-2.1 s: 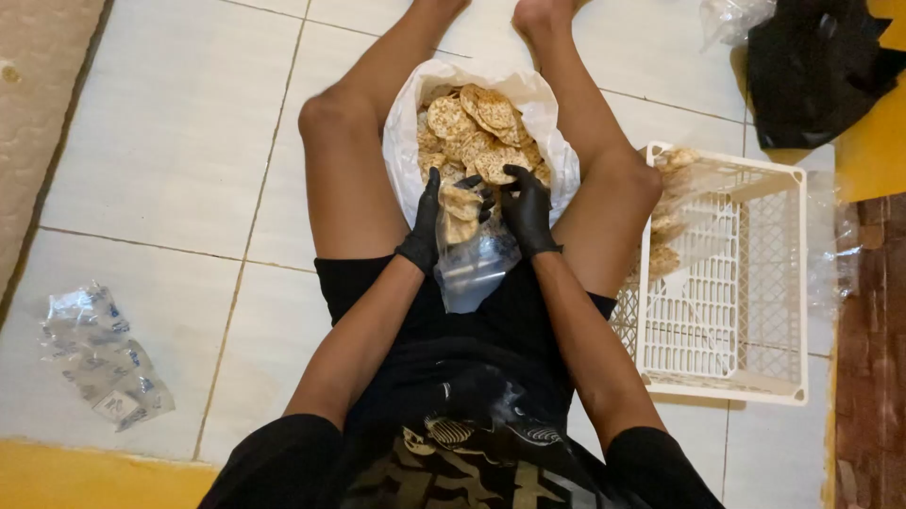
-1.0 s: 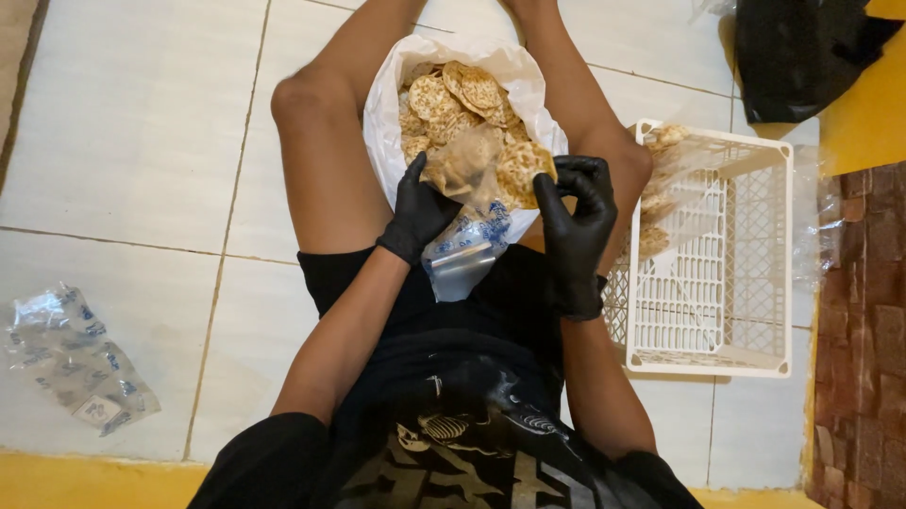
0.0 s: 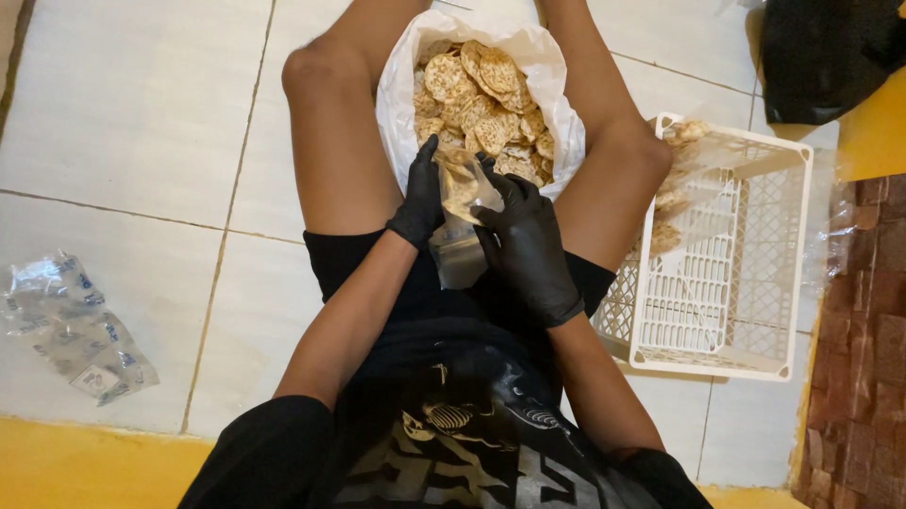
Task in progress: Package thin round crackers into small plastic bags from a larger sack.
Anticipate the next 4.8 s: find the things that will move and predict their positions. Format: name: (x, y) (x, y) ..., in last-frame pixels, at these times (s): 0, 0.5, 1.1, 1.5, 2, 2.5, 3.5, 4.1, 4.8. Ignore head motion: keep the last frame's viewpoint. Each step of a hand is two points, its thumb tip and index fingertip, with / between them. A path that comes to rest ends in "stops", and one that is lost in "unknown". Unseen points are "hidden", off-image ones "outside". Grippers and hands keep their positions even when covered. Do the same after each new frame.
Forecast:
small clear plastic bag of crackers: (462, 187) (464, 184) (470, 187) (470, 193) (469, 193) (480, 197) (468, 190) (464, 189) (473, 189)
left hand: (440, 135)/(472, 151) (434, 135)/(467, 147) (452, 139)/(483, 156) (451, 127)/(487, 148) (464, 136)/(485, 170) (481, 158)/(499, 171) (474, 152)/(492, 168) (465, 149)/(483, 158) (471, 165)/(507, 159)
right hand: (478, 229)/(475, 214) (478, 223)/(478, 208) (474, 217)/(493, 167) (463, 215)/(485, 176) (471, 221)/(483, 191) (486, 208)/(505, 196) (477, 215)/(474, 202) (473, 224)/(468, 204) (482, 201)/(503, 162)

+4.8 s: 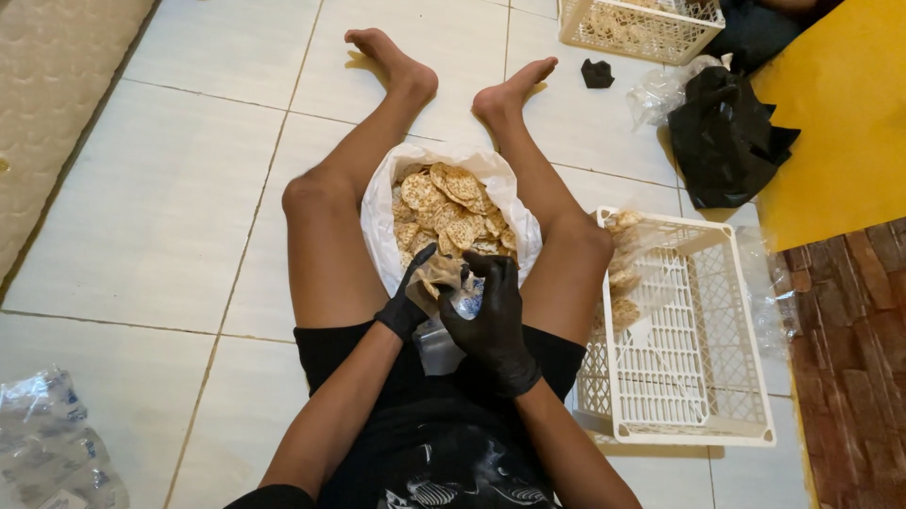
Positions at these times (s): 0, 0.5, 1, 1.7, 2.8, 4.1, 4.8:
left hand: (441, 259)/(471, 253) (435, 259)/(465, 267) (435, 258)/(463, 267) (427, 253)/(454, 260) (424, 248)/(448, 256) (426, 247)/(448, 256) (429, 251)/(447, 264)
right hand: (446, 285)/(459, 252) (454, 274)/(460, 259) (468, 272)/(461, 258) (464, 283)/(462, 248) (472, 279)/(473, 264) (498, 250)/(499, 254) (497, 243)/(510, 239)

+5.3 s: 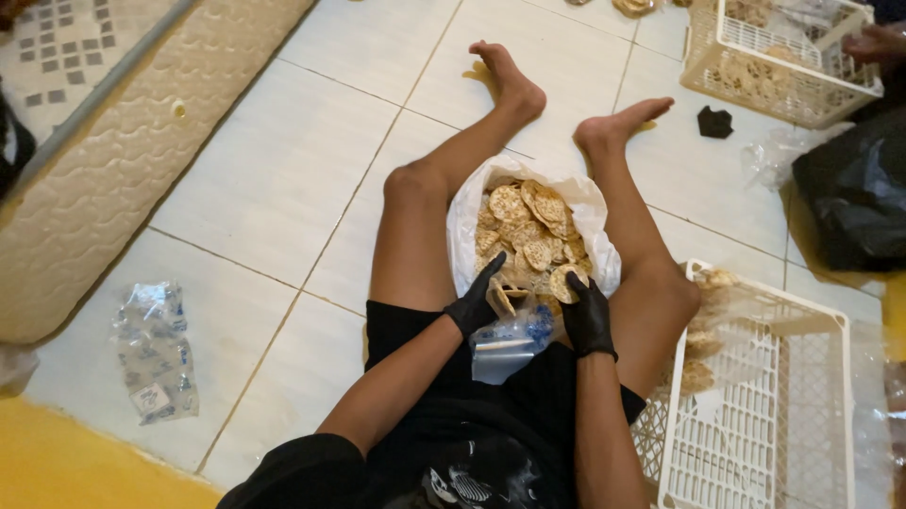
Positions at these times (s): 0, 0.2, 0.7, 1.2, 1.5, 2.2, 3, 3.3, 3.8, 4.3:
small clear plastic bag of crackers: (510, 294) (511, 292) (511, 292) (508, 291) (508, 292) (511, 288) (528, 294) stops
thin round cracker: (568, 283) (573, 281) (585, 273) (574, 275) (564, 276) (575, 303) (529, 303) hidden hidden hidden
left hand: (509, 258)/(527, 280) (506, 260)/(525, 287) (508, 259)/(528, 284) (507, 257)/(526, 280) (504, 257)/(532, 276) (498, 252)/(520, 275) (516, 252)/(530, 293) (523, 252)/(535, 290) (521, 250)/(541, 280) (532, 265)/(545, 284)
right hand: (572, 271)/(578, 267) (578, 273)/(577, 279) (591, 272)/(579, 274) (583, 272)/(583, 270) (576, 270)/(577, 263) (584, 323)/(588, 317) (539, 322)/(537, 314) (539, 318)/(544, 322) (537, 317)/(544, 321) (554, 309)/(540, 299)

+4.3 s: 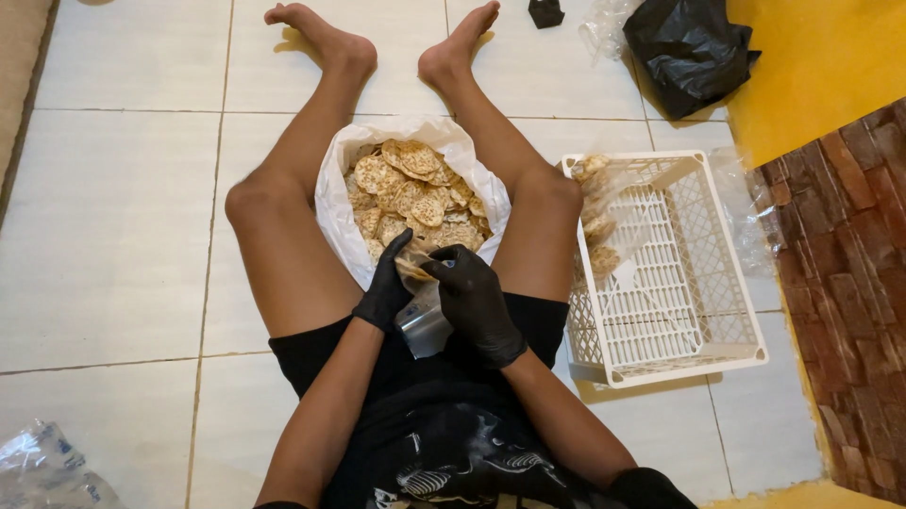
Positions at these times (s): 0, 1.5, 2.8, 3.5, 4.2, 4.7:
small clear plastic bag of crackers: (416, 264) (405, 248) (398, 250) (388, 256) (395, 258) (393, 250)
thin round cracker: hidden hidden (434, 230) (383, 275) hidden hidden
left hand: (413, 232)/(435, 244) (389, 221)/(407, 213) (374, 229)/(404, 227) (377, 233)/(412, 229) (374, 223)/(399, 224) (370, 224)/(403, 222)
right hand: (443, 271)/(425, 268) (426, 257)/(408, 246) (433, 225)/(442, 214) (389, 282)/(393, 272) (401, 279)/(412, 286) (410, 274)/(416, 286)

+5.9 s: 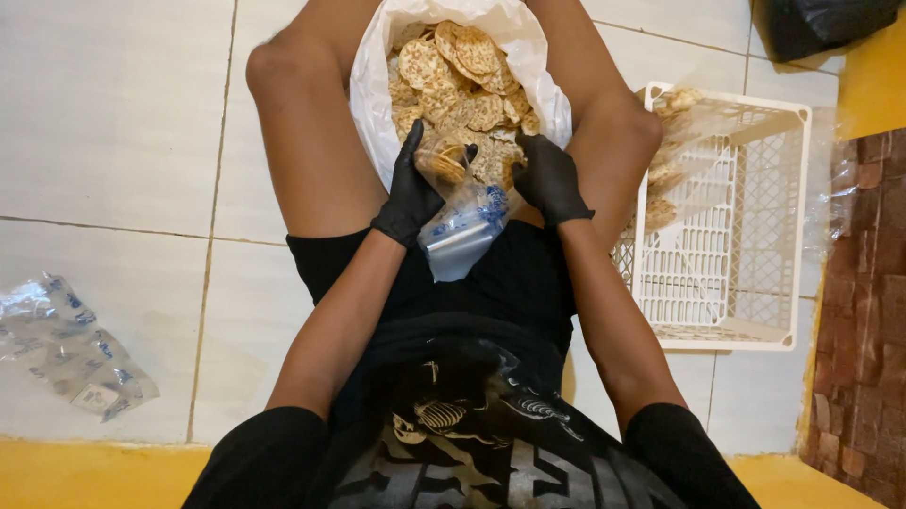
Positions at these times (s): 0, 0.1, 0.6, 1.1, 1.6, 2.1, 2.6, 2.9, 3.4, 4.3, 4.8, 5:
small clear plastic bag of crackers: (443, 161) (441, 162) (441, 162) (439, 160) (441, 161) (439, 162) (444, 168) (443, 169) (447, 171) (441, 171) stops
thin round cracker: hidden hidden (488, 150) (500, 128) (494, 136) (504, 143) (458, 192) (444, 185) hidden hidden hidden hidden
right hand: (514, 165)/(515, 140) (508, 177)/(512, 146) (500, 147)/(505, 138) (517, 126)/(526, 120) (505, 137)/(517, 132) (516, 145)/(532, 150) (469, 203)/(477, 204) (457, 200)/(457, 202) (452, 212)/(456, 212) (500, 202)/(499, 189) (508, 174)/(514, 163) (511, 175)/(515, 165)

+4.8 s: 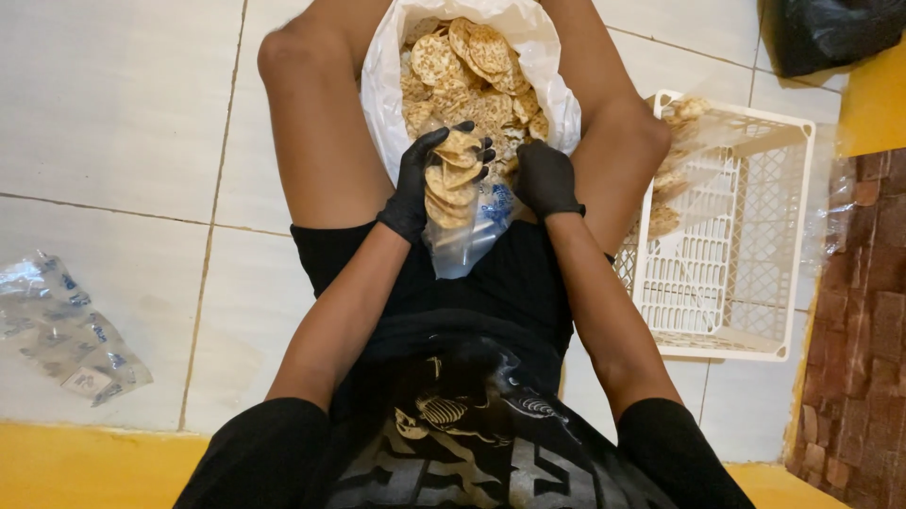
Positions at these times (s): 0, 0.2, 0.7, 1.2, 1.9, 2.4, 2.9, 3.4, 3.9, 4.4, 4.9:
small clear plastic bag of crackers: (453, 180) (453, 176) (456, 171) (457, 166) (457, 163) (467, 158) (468, 150) (509, 182) (510, 217) (526, 187) (545, 222)
left hand: (447, 130)/(475, 122) (442, 127)/(471, 120) (428, 120)/(465, 124) (436, 114)/(458, 137) (445, 106)/(462, 133) (444, 125)/(471, 135) (439, 126)/(474, 137) (475, 154)/(455, 97) (481, 166)/(470, 164) (496, 158)/(482, 167) (515, 199)/(504, 189)
right hand: (516, 175)/(522, 165) (518, 177)/(523, 167) (516, 168)/(517, 163) (514, 165)/(514, 158) (478, 177)/(468, 171) (486, 160)/(492, 160) (483, 201)/(495, 168) (521, 157)/(517, 156) (536, 203)/(527, 206) (573, 182)/(569, 184) (579, 196)/(572, 200)

